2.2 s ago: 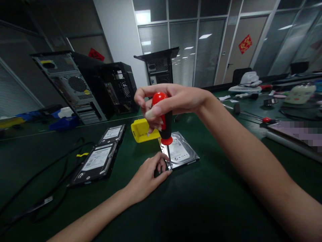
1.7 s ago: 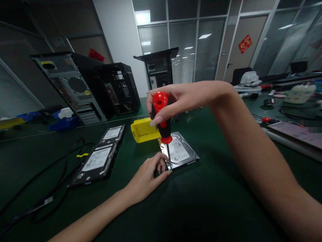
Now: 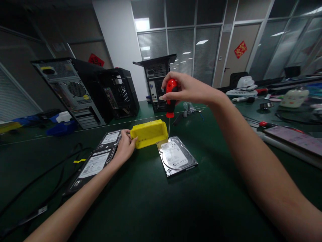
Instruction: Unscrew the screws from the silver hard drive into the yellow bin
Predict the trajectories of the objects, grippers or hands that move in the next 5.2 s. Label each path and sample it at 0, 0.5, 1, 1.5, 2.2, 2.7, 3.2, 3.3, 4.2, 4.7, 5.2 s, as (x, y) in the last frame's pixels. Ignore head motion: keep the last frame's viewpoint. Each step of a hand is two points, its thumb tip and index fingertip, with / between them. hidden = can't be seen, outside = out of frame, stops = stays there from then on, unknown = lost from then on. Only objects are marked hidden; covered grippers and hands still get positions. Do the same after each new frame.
red and black screwdriver: (171, 108) (173, 113) (174, 115) (173, 119) stops
yellow plastic bin: (149, 134) (144, 136) (138, 139) (137, 140) (137, 138) stops
left hand: (137, 137)/(131, 132) (132, 141)/(125, 136) (125, 142)/(117, 136) (126, 142)/(122, 137) (137, 154)/(135, 145) (138, 152)/(139, 147) (139, 152)/(138, 144) (139, 151)/(138, 143) (138, 151)/(135, 144) stops
right hand: (163, 100)/(163, 90) (164, 105)/(161, 95) (164, 108)/(160, 97) (163, 112)/(157, 97) (163, 112)/(158, 101) stops

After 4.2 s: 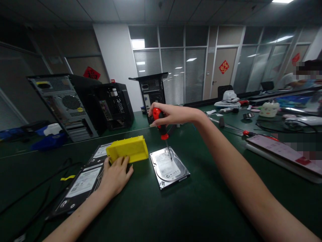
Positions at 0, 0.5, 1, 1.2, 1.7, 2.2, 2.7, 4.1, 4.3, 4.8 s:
red and black screwdriver: (163, 132) (164, 132) (163, 132) (163, 133) (163, 133) (163, 133) (163, 133) (163, 131) (175, 137) (178, 147)
left hand: (132, 164)/(129, 157) (132, 165)/(127, 157) (131, 165)/(127, 156) (134, 168)/(132, 158) (135, 167)/(128, 156) (135, 166)/(130, 156) (135, 165)/(131, 157) (125, 156)/(128, 153) (124, 154)/(127, 151) (134, 155)/(137, 152)
right hand: (154, 126)/(151, 118) (154, 126)/(151, 118) (153, 126)/(151, 118) (153, 126)/(150, 118) (154, 127)/(151, 118) (153, 127)/(151, 118) (153, 127)/(150, 118) (153, 124)/(155, 115) (159, 132)/(160, 133) unknown

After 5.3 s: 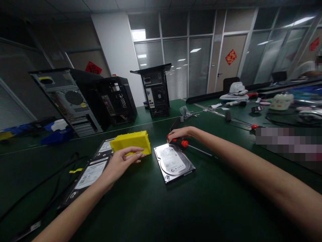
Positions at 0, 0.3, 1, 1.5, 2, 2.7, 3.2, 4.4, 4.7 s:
red and black screwdriver: (185, 153) (187, 161) (191, 198) (187, 183) (193, 181) (194, 182) (194, 182) (183, 159) (184, 141)
silver hard drive: (173, 177) (173, 186) (169, 215) (162, 216) (163, 218) stops
left hand: (143, 154)/(144, 151) (145, 172)/(147, 168) (145, 174)/(147, 169) (160, 168)/(163, 162) (165, 172)/(170, 166) (166, 172)/(171, 170) (166, 173)/(174, 174) (163, 185)/(171, 174) (162, 184)/(171, 174)

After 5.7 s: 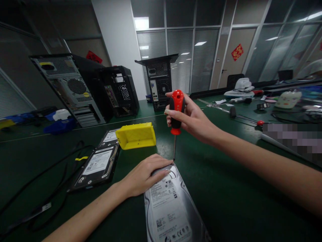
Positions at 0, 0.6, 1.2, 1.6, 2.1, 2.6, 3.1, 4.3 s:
right hand: (168, 113)/(166, 96) (166, 116)/(163, 97) (165, 119)/(162, 99) (164, 119)/(161, 99) (164, 119)/(161, 99) (165, 121)/(162, 99) (164, 121)/(161, 99) (163, 123)/(161, 99)

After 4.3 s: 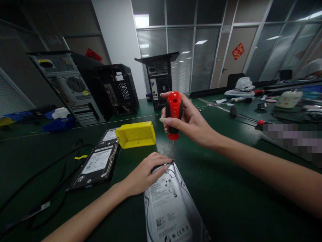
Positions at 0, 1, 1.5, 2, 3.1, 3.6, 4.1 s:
right hand: (164, 122)/(162, 97) (162, 123)/(162, 97) (163, 124)/(161, 97) (163, 123)/(162, 97) (167, 115)/(159, 96) (166, 117)/(160, 93) (166, 118)/(159, 93)

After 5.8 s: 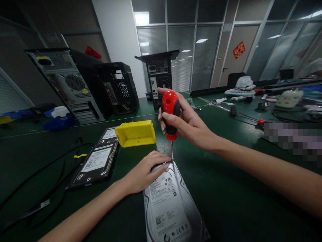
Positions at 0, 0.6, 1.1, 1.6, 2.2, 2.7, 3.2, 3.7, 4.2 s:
right hand: (165, 118)/(158, 91) (164, 119)/(159, 93) (162, 122)/(163, 95) (161, 125)/(166, 98) (167, 112)/(162, 93) (169, 111)/(163, 92) (168, 112)/(163, 93) (168, 113)/(163, 94) (167, 116)/(166, 95)

